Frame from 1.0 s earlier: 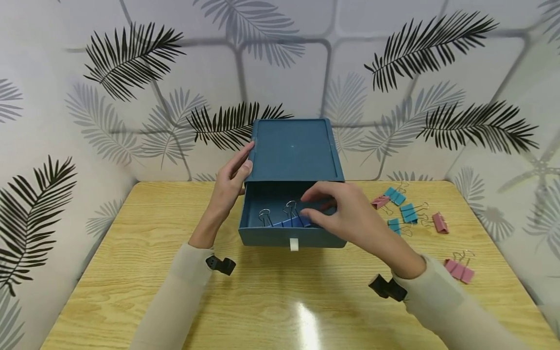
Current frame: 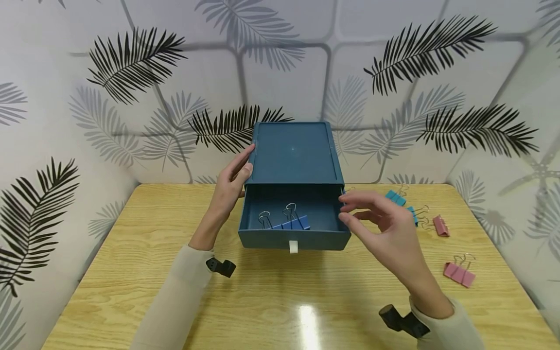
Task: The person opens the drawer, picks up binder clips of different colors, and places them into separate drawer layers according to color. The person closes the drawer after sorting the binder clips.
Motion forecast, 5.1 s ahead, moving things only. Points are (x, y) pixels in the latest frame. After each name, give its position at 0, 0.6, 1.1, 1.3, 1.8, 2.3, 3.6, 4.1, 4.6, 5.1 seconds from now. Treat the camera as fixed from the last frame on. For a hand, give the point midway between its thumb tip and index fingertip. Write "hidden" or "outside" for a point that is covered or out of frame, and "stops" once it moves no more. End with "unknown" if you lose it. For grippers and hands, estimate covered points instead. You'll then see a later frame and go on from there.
right hand: (339, 208) (355, 204) (354, 198) (355, 195) (355, 190) (351, 191) (341, 196) (342, 197) (346, 191) (351, 190)

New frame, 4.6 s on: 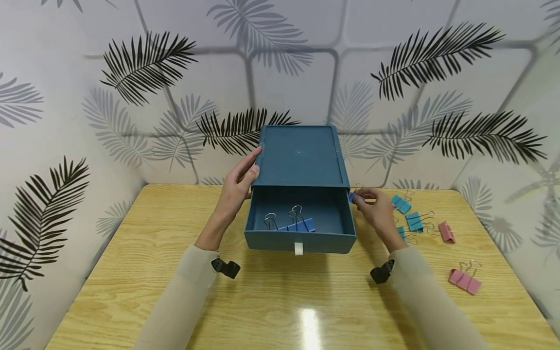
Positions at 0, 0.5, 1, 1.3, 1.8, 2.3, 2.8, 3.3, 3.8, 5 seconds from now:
blue binder clip: (353, 197) (359, 197) (364, 199) (369, 201) (374, 200) (372, 203) (358, 211) (345, 211) (333, 212) (322, 218)
right hand: (351, 195) (356, 194) (365, 197) (370, 200) (376, 201) (377, 204) (365, 211) (353, 211) (340, 208) (326, 204)

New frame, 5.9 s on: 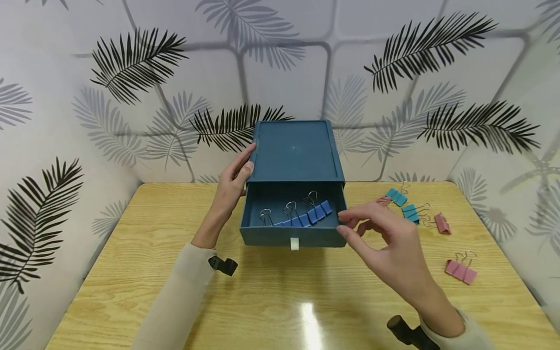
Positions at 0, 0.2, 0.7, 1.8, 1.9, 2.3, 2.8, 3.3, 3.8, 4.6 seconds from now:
blue binder clip: (296, 221) (296, 221) (296, 221) (297, 211) (297, 209) (298, 197) hidden hidden hidden hidden
blue binder clip: (319, 212) (319, 212) (319, 212) (319, 203) (318, 202) (317, 192) hidden hidden hidden hidden
blue plastic drawer with white tab: (295, 228) (295, 228) (295, 228) (296, 220) (297, 217) (297, 209) (296, 198) (296, 193) stops
right hand: (337, 221) (330, 237) (302, 247) (295, 231) (295, 229) (296, 217) (296, 207) (295, 198) (302, 200) (299, 218)

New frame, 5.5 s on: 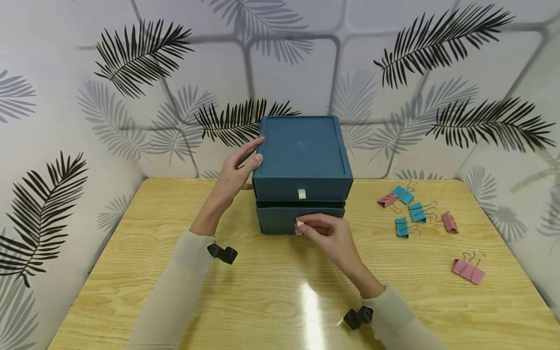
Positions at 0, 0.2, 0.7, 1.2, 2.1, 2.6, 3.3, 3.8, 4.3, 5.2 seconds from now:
blue plastic drawer with white tab: (301, 217) (300, 221) (300, 232) (301, 241) stops
right hand: (299, 220) (299, 228) (300, 245) (300, 260) (306, 266) (339, 258) (412, 248) (455, 247) (475, 249) (453, 260)

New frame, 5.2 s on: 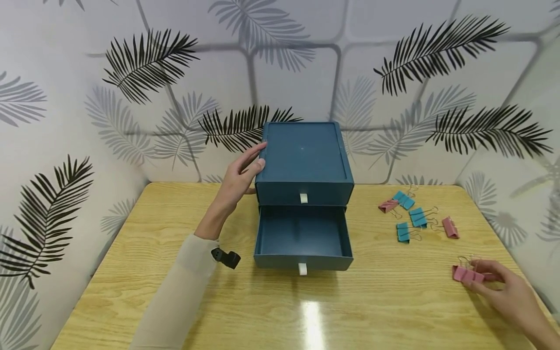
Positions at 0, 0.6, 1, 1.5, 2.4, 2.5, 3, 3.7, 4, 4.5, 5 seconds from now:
large pink binder clip: (468, 276) (468, 277) (465, 274) (457, 269) (438, 258) (436, 257) (426, 254) (404, 250) (392, 246) (369, 238) (345, 229)
right hand: (455, 265) (456, 269) (454, 266) (443, 261) (430, 252) (427, 251) (418, 247) (398, 243) (389, 240) (368, 233) (346, 226)

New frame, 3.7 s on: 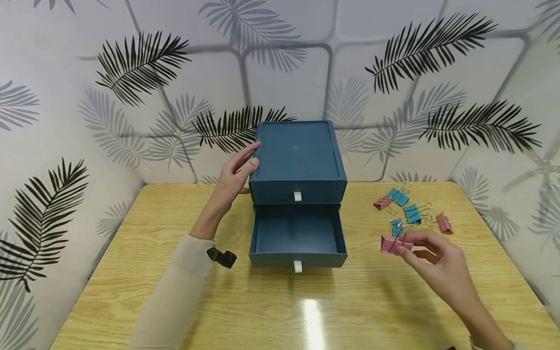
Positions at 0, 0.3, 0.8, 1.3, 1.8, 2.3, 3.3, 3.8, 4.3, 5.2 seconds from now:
large pink binder clip: (396, 246) (384, 242) (361, 235) (338, 227) (313, 231) (297, 235) (281, 243) (279, 246) stops
right hand: (392, 239) (382, 237) (362, 230) (340, 224) (316, 225) (301, 229) (286, 234) (284, 236) (290, 231) (322, 223)

